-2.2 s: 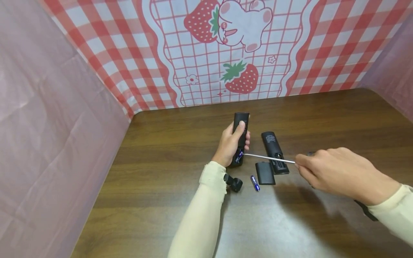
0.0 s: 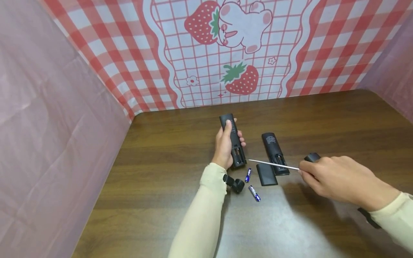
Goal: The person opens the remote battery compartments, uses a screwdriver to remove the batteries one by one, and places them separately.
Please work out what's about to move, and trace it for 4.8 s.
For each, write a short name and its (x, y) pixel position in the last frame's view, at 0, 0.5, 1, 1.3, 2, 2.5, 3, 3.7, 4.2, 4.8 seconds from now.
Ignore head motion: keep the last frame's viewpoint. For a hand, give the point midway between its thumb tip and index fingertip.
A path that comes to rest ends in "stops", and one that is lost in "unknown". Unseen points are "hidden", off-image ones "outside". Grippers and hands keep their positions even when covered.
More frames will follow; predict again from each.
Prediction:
black rectangular remote control: (233, 140) (232, 140) (232, 140) (232, 140) (225, 139) (226, 143) (228, 143) (227, 145) (230, 148) (232, 151)
long screwdriver with black and yellow handle: (297, 168) (297, 168) (297, 163) (299, 162) (302, 163) (305, 164) (306, 164) stops
left hand: (236, 119) (235, 119) (234, 122) (234, 121) (225, 120) (227, 125) (227, 129) (229, 131) (233, 134) (233, 133)
right hand: (308, 175) (307, 175) (308, 171) (309, 169) (311, 170) (313, 172) (315, 174) stops

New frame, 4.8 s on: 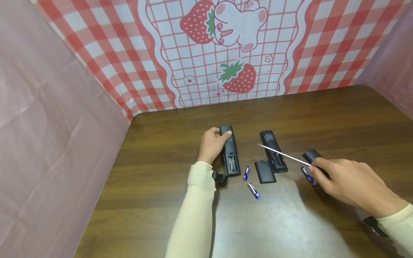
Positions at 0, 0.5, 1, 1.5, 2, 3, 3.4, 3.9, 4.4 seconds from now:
long screwdriver with black and yellow handle: (305, 163) (305, 163) (306, 163) (303, 156) (307, 148) (329, 142) (337, 141) (344, 139) (349, 138)
left hand: (231, 132) (229, 132) (227, 133) (224, 130) stops
right hand: (314, 172) (313, 172) (313, 171) (309, 163) (311, 153) (333, 147) (340, 145) (346, 143) (353, 142)

